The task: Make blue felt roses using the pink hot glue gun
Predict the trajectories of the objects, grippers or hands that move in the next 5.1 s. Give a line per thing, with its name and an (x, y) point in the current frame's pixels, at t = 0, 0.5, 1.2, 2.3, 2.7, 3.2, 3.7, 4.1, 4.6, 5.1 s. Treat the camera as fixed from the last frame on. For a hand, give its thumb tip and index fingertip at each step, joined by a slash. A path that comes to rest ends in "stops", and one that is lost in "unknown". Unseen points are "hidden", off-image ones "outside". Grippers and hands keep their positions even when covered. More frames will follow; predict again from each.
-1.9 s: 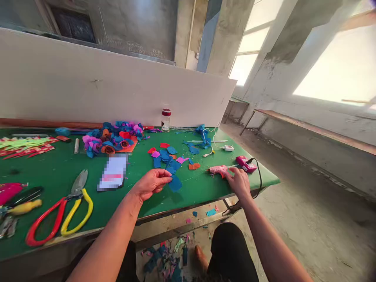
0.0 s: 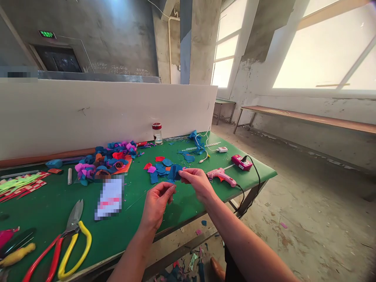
blue felt rosebud on a stem: (173, 172) (174, 172) (175, 172) (172, 171) (171, 173) (170, 177) (170, 176) (170, 176) (167, 175) (165, 174)
blue felt petal: (178, 172) (178, 172) (179, 172) (175, 171) (174, 173) (172, 177) (172, 177) (172, 177) (169, 176) (167, 176)
left hand: (177, 186)/(176, 188) (178, 187)/(176, 189) (179, 187)/(177, 190) (176, 186)/(175, 190) (167, 182)/(167, 182) (168, 185)/(169, 184) (169, 183)/(168, 183) (171, 184)/(169, 183) (166, 182)/(165, 182) (167, 182)/(165, 182)
right hand: (179, 171)/(180, 179) (179, 171)/(180, 177) (180, 171)/(181, 176) (172, 183)/(172, 176) (172, 184)/(175, 175) (170, 189)/(175, 178) (169, 188)/(175, 177) (170, 189)/(175, 178) (170, 184)/(171, 183) (168, 183)/(170, 183)

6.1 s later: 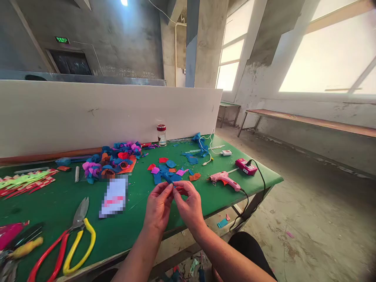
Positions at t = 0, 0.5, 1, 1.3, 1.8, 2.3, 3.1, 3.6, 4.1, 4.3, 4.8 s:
pink hot glue gun: (224, 179) (224, 179) (224, 179) (224, 179) (224, 179) (222, 177) (200, 177) (196, 176) stops
left hand: (173, 185)/(169, 185) (176, 189)/(175, 183) (178, 188)/(177, 186) (176, 186)/(176, 186) (181, 189)/(179, 188) (178, 190)/(178, 188) stops
right hand: (175, 190)/(172, 186) (180, 191)/(177, 189) (183, 190)/(177, 189) (181, 188)/(180, 182) (178, 189)/(176, 184) (227, 181)/(231, 181) (208, 185)/(208, 188) (203, 186)/(201, 181) stops

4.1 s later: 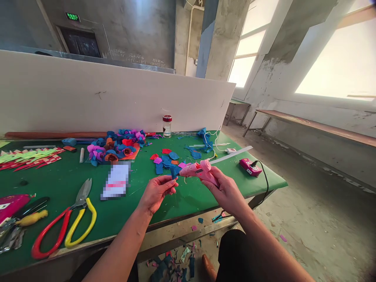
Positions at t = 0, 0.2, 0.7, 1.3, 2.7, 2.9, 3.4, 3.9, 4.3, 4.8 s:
pink hot glue gun: (198, 170) (198, 170) (198, 170) (198, 171) (198, 171) (198, 169) (198, 170) (202, 168) (213, 167) (218, 175)
right hand: (206, 181)/(202, 173) (205, 181)/(202, 174) (205, 181)/(202, 174) (205, 180)/(202, 175) (206, 180)/(203, 176) (206, 179)/(203, 174) (206, 180)/(202, 175) (207, 179)/(209, 180) (217, 175)/(217, 172) (223, 178)/(224, 178)

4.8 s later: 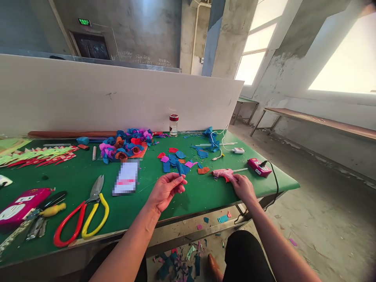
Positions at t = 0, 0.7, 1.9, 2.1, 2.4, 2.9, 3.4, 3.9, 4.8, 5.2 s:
blue felt rosebud on a stem: (180, 168) (182, 168) (196, 181) (195, 180) (199, 174) (188, 169) (158, 159) (166, 162) (171, 165) (173, 165)
blue felt petal: hidden hidden hidden hidden hidden hidden (184, 169) (183, 166) (184, 184) (182, 182)
left hand: (185, 178)/(185, 178) (186, 178)/(186, 181) (188, 186)/(189, 181) (192, 187)/(193, 182) (194, 184)/(194, 183) (193, 180)/(190, 184) (165, 175)/(163, 176) (168, 174)/(167, 176) (183, 180)/(178, 185) (182, 180)/(180, 185)
right hand: (230, 177)/(231, 177) (187, 176)/(183, 173) (188, 185)/(187, 175) (188, 185)/(189, 180) (194, 181)/(193, 180) (186, 181)/(188, 181) (196, 161)/(194, 166) (186, 166)/(186, 165) (187, 180)/(188, 181) (181, 188)/(185, 185)

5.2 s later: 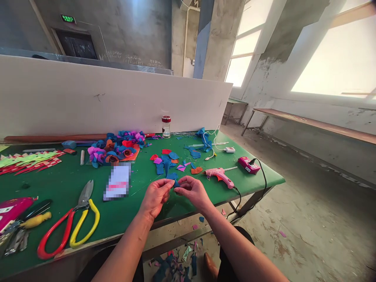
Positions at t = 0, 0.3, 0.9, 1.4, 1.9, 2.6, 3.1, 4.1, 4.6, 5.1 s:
pink hot glue gun: (219, 175) (219, 175) (219, 175) (219, 175) (219, 175) (225, 171) (211, 185) (200, 188) (195, 190) (194, 191)
blue felt rosebud on a stem: (166, 167) (164, 166) (167, 166) (156, 162) (173, 167) (179, 174) stops
blue felt petal: (176, 183) (177, 182) (178, 182) (184, 180) (186, 184) (180, 196) stops
left hand: (175, 181)/(173, 186) (174, 181)/(171, 187) (177, 183)/(174, 184) (170, 174)/(165, 173) (184, 184)/(178, 183) (180, 193)/(176, 194) (176, 196)/(176, 197) stops
right hand: (175, 189)/(179, 186) (176, 186)/(175, 181) (181, 179)/(181, 185) (186, 181)/(187, 181) (185, 186)/(188, 189) (227, 173)/(229, 177) (218, 192)/(211, 194) (204, 197)/(204, 199) (202, 200)/(192, 193) (201, 199)/(189, 194)

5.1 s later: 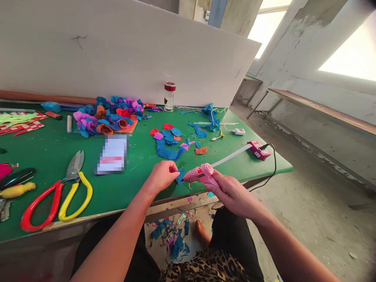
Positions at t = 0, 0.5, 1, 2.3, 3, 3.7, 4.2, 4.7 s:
pink hot glue gun: (201, 174) (200, 174) (201, 174) (208, 170) (203, 174) stops
right hand: (209, 185)/(194, 177) (208, 186)/(195, 177) (209, 185)/(197, 177) (215, 179)/(201, 172) (209, 184)/(199, 177) (212, 183)/(199, 176) (212, 182)/(200, 174) (211, 184)/(200, 178)

